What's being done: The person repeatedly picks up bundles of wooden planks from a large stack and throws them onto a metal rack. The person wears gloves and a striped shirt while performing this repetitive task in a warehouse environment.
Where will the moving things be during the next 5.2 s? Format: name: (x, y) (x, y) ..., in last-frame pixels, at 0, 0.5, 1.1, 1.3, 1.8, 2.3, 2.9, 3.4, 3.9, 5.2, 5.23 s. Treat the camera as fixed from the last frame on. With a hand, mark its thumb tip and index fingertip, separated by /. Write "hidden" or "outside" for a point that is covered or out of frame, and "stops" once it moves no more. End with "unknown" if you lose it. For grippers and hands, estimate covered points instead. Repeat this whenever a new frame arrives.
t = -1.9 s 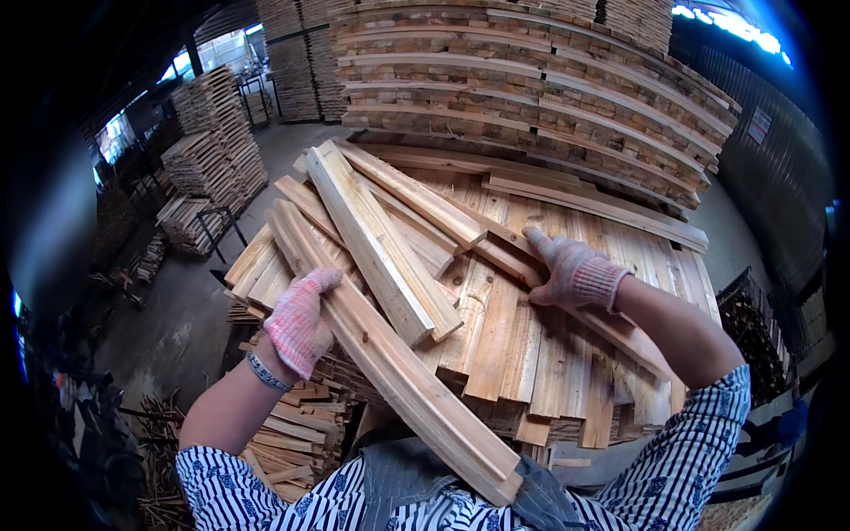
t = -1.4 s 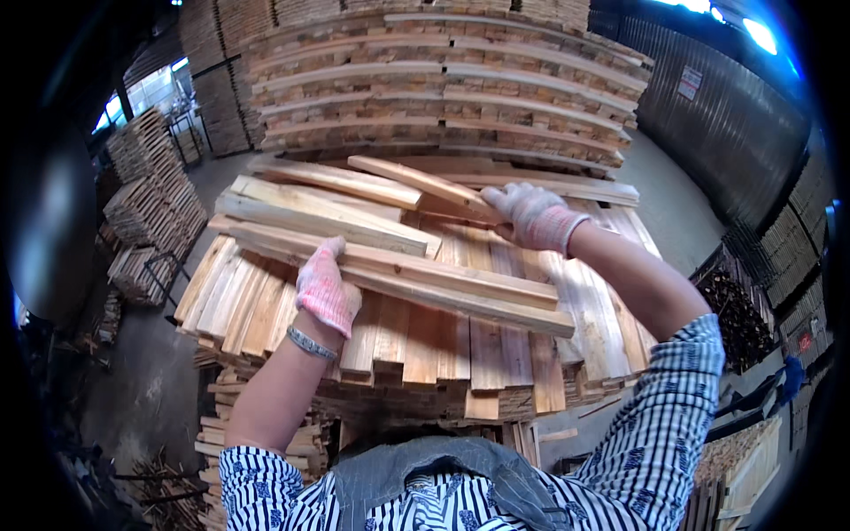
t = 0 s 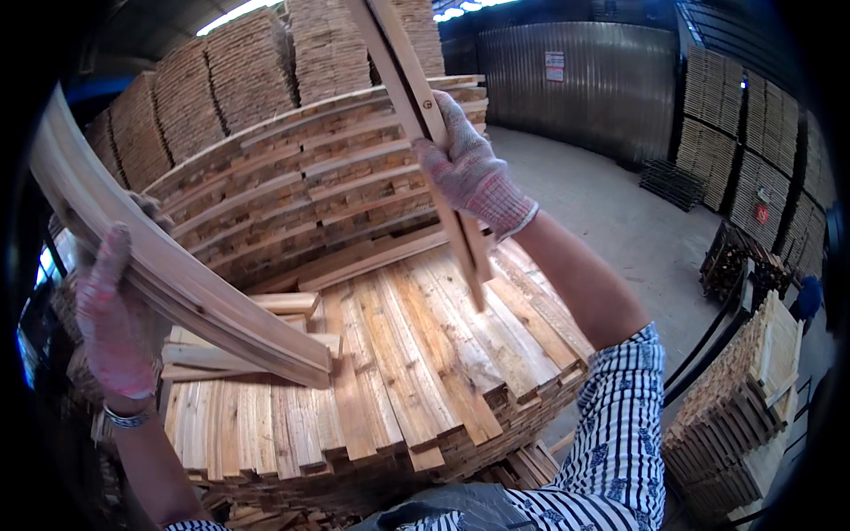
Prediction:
bundle of long wooden planks: (166, 279) (225, 231) (198, 311) (279, 410) (279, 416) (260, 420) (283, 404) (301, 404) (295, 409) (285, 404) (285, 405)
pair of wooden planks: (428, 139) (428, 133) (418, 378) (449, 397) (442, 392) (475, 347) (622, 426) (519, 426) (497, 437) (485, 442) (497, 440)
left hand: (119, 230)/(125, 204) (223, 219)/(223, 187) (185, 371)/(183, 298) (261, 437)/(270, 386) (279, 436)/(281, 402) (258, 449)/(260, 411) (251, 436)/(256, 386) (255, 439)/(261, 390) (258, 434)/(263, 387) (268, 434)/(267, 386) (270, 435)/(269, 386)
right hand: (416, 150)/(428, 102) (403, 175)/(421, 137) (508, 364)/(470, 330) (518, 386)/(478, 355) (512, 387)/(464, 361) (546, 386)/(517, 324) (626, 413)/(647, 391) (551, 400)/(573, 402) (545, 399)/(572, 404) (475, 433)/(523, 430) (480, 435)/(532, 421)

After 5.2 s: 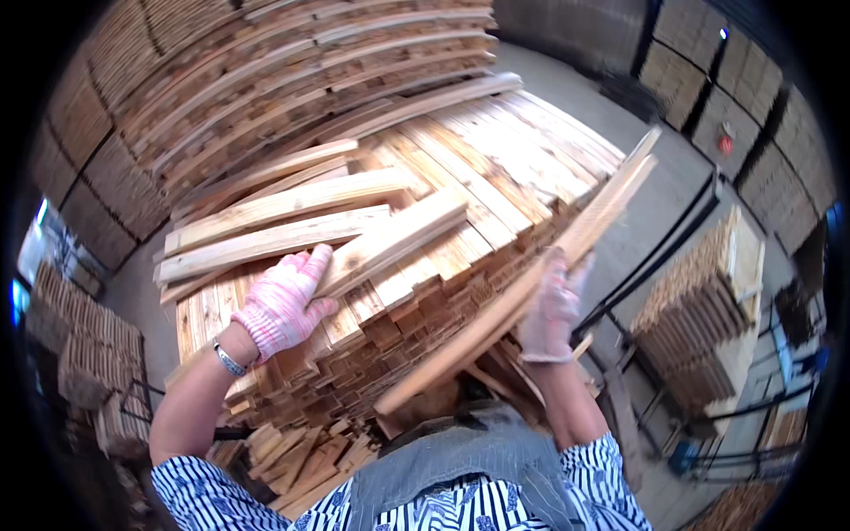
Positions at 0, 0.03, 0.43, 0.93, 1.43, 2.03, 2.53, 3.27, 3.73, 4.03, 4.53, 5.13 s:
bundle of long wooden planks: (325, 279) (326, 279) (313, 315) (329, 277) (335, 264) (321, 295) (299, 285) (305, 305) stops
pair of wooden planks: (538, 279) (554, 271) (489, 230) (492, 214) (498, 202) (513, 223) (497, 188) (496, 219) stops
bundle of short wooden planks: (279, 215) (279, 215) (279, 215) (279, 215) (279, 215) (279, 215) (279, 215) (279, 215) (283, 220) (281, 225) (270, 222) (261, 233)
left hand: (327, 308)/(317, 249) (330, 308)/(320, 248) (332, 316)/(329, 266) (316, 309)/(314, 257) (304, 314)/(305, 260) (330, 307)/(326, 253) (339, 276)/(318, 238) (286, 348)/(224, 333) (232, 239)/(257, 237) (242, 238)/(265, 229) (253, 226)/(258, 229) (278, 241)/(253, 230)
right hand: (554, 248)/(581, 253) (564, 245)/(592, 239) (557, 222)/(529, 182) (528, 208)/(492, 198) (562, 197)/(522, 172) (564, 205)/(530, 169) (535, 200)/(489, 166) (335, 159)/(320, 129) (270, 189)/(278, 170) (254, 194)/(267, 189) (241, 209)/(252, 194) (237, 226)/(243, 219)

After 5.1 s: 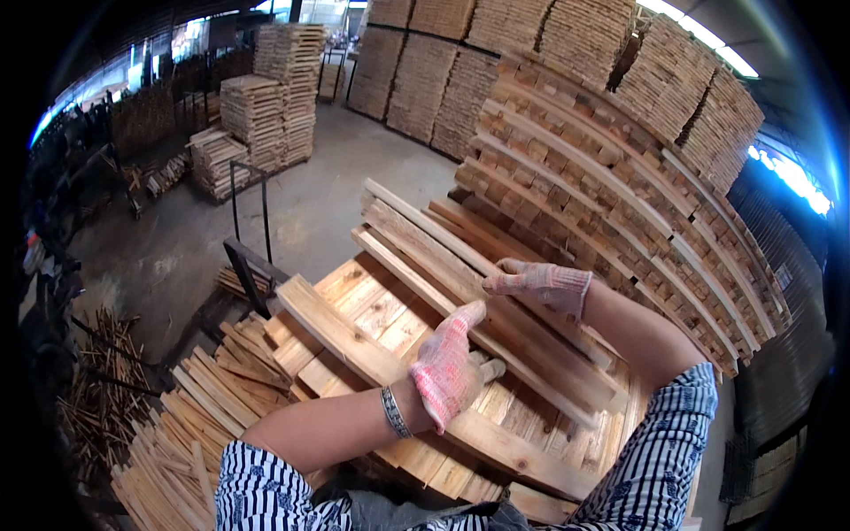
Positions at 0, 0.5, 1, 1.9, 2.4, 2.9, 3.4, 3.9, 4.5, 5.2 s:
bundle of short wooden planks: (485, 303) (491, 301) (519, 237) (642, 273) (515, 346) (492, 345) (486, 339) (456, 317) (399, 277) (402, 286)
left hand: (497, 352)/(491, 310) (500, 319)/(492, 300) (519, 236)/(536, 221) (729, 205)/(691, 211) (547, 298)/(535, 314) (457, 270)/(426, 261) (429, 284)/(409, 259) (438, 254)/(413, 249) (403, 245)/(398, 240) (420, 246)/(401, 239)
right hand: (487, 288)/(489, 275) (487, 295)/(492, 268) (525, 224)/(509, 166) (712, 241)/(695, 210) (549, 334)/(547, 330) (609, 380)/(609, 358) (517, 350)/(557, 322) (476, 331)/(507, 295) (520, 306)/(552, 272) (518, 312)/(557, 315)

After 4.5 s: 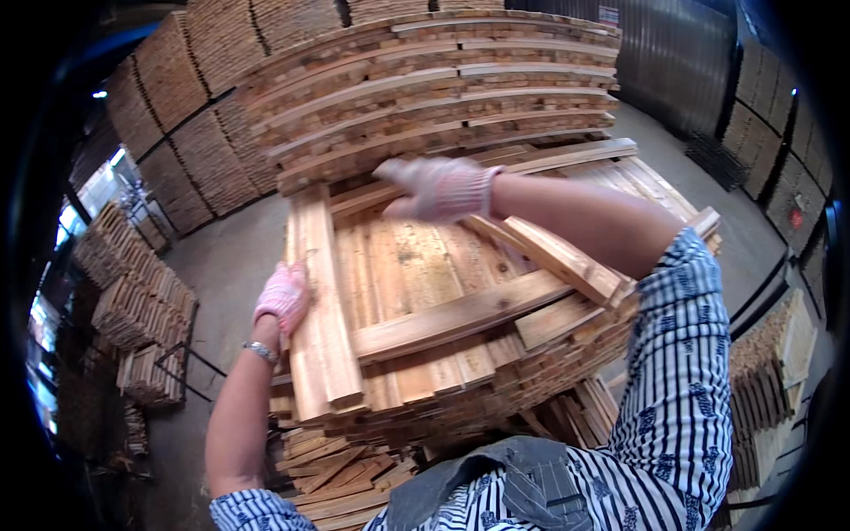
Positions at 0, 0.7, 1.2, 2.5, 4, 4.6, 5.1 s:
bundle of short wooden planks: (319, 299) (325, 302) (330, 302) (298, 298) (307, 270) hidden hidden
left hand: (295, 277)/(290, 279) (302, 265)/(290, 275) (309, 268)/(297, 278) (287, 268)/(267, 271) (446, 448)/(422, 423) outside outside
right hand: (389, 227)/(391, 186) (394, 231)/(429, 206) (358, 239)/(373, 212) (399, 241)/(397, 196) (326, 219)/(328, 238) (435, 491)/(448, 484) (437, 507)/(449, 506)

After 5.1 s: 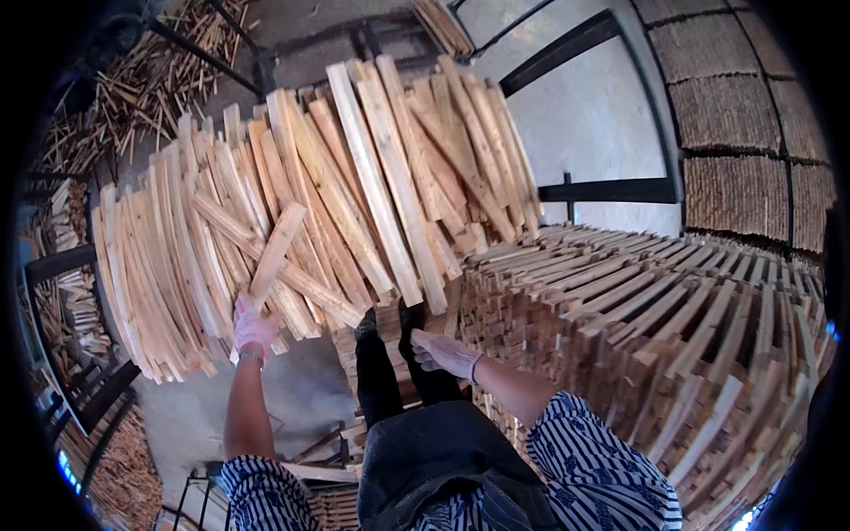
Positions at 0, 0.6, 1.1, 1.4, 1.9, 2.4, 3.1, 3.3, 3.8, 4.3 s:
large bundle of wooden planks: (279, 232) (275, 248) (275, 255) (278, 253) (278, 254) (277, 244) (307, 262) (310, 271) (320, 260) (330, 275)
left hand: (274, 314)/(241, 294) (275, 293)/(251, 283) (263, 348)/(257, 351) (251, 328)/(252, 347) (250, 328)/(264, 325) (281, 304)/(266, 297) (287, 318)/(297, 306) (288, 318)/(303, 312) (275, 304)/(289, 292) (307, 329)/(321, 319)
right hand: (415, 332)/(415, 348) (365, 294)/(358, 304) (362, 297)/(353, 304) (334, 320)/(349, 315) (324, 299)/(339, 302) (320, 287)/(331, 296) (361, 332)/(368, 309) (365, 324)/(368, 313) (361, 284)/(360, 265) (375, 288)/(374, 278)

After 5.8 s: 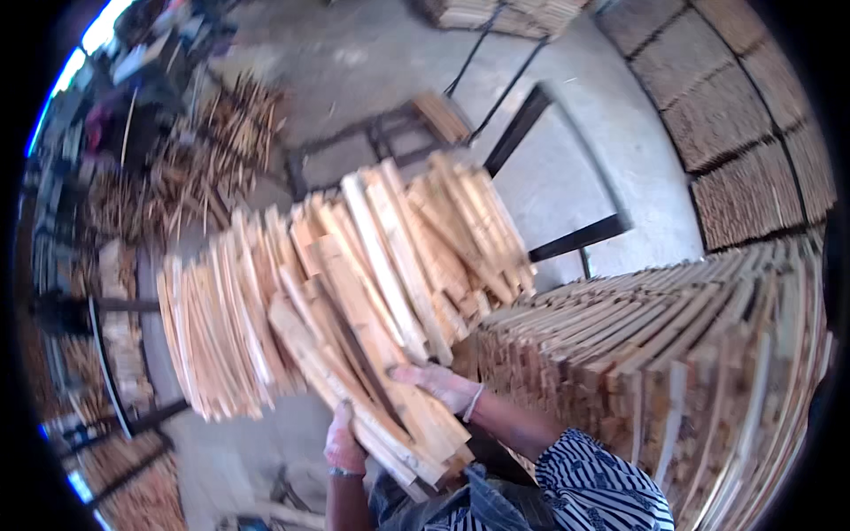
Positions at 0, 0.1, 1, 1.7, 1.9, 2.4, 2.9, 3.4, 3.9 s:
large bundle of wooden planks: (372, 372) (371, 344) hidden (701, 530) (706, 523) (727, 485) (724, 467) (719, 462) (723, 436)
left hand: (344, 405)/(357, 396) (321, 399)/(334, 383) unknown
right hand: (399, 372)/(387, 368) (395, 378)/(385, 342) unknown

